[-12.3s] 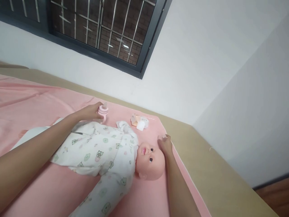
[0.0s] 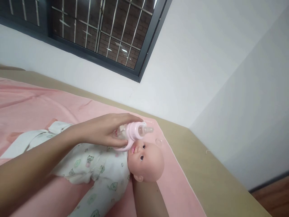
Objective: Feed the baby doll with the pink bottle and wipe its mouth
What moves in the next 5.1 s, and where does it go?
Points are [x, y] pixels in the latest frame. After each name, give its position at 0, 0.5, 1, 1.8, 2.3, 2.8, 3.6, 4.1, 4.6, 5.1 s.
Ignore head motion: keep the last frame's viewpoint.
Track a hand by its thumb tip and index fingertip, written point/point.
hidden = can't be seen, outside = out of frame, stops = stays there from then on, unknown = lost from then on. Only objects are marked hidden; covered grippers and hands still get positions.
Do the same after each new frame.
pink baby bottle: [130, 131] [141, 124] [149, 120] [140, 114] [104, 117] [102, 117] [105, 116] stops
baby doll in patterned pajamas: hidden hidden [97, 161] [93, 158] [96, 157] [98, 155] [103, 162] [103, 164] [107, 164] [104, 156]
left hand: [126, 139]/[141, 125] [142, 133]/[145, 110] [145, 126]/[152, 108] [140, 119]/[140, 108] [105, 118]/[105, 111] [103, 119]/[103, 112] [159, 144]/[149, 149] [163, 145]/[152, 146] [159, 148]/[153, 151] [134, 125]/[133, 125]

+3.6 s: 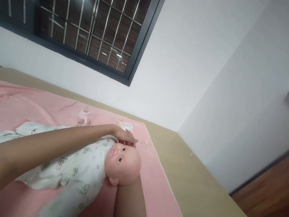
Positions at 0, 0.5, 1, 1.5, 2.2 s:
baby doll in patterned pajamas: [75, 165] [76, 167] [81, 167] [73, 157] [73, 157]
small white wipe: [127, 128] [127, 128] [127, 128] [127, 128] [109, 134]
left hand: [139, 145]/[131, 150] [144, 147]/[134, 148] [140, 150]/[135, 153] [113, 126]/[115, 127] [115, 136]/[118, 128]

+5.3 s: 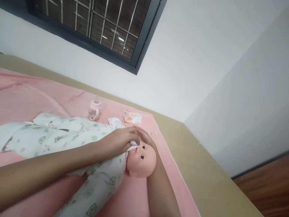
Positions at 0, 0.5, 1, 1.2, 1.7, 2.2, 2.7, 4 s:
small white wipe: [133, 145] [128, 147] [129, 146] [129, 144] [130, 143] [133, 147] [132, 140] [129, 117]
left hand: [128, 143]/[137, 148] [129, 146]/[136, 151] [128, 147]/[133, 151] [128, 144]/[134, 148] [129, 139]/[137, 146] [129, 144]/[139, 150] [130, 136]/[139, 138] [103, 91]/[102, 84]

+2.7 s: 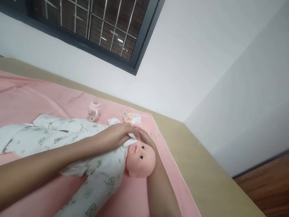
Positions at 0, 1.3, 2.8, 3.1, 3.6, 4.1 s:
pink baby bottle: [94, 111] [94, 111] [94, 110] [93, 108] [117, 114] [116, 120]
clear bottle cap: [153, 136] hidden [157, 131] [155, 122] [145, 109] [131, 114]
small white wipe: [131, 140] [127, 117] [127, 117] [127, 117] [127, 117] hidden
left hand: [130, 136]/[139, 138] [102, 92]/[101, 85] [95, 113]/[96, 104] [94, 111]/[95, 102] [116, 121]/[126, 106] [120, 129]/[132, 104]
right hand: [135, 129]/[134, 128] [146, 124]/[144, 123] [152, 129]/[157, 127] [151, 122]/[155, 119] [135, 113]/[148, 99] [117, 124]/[132, 100]

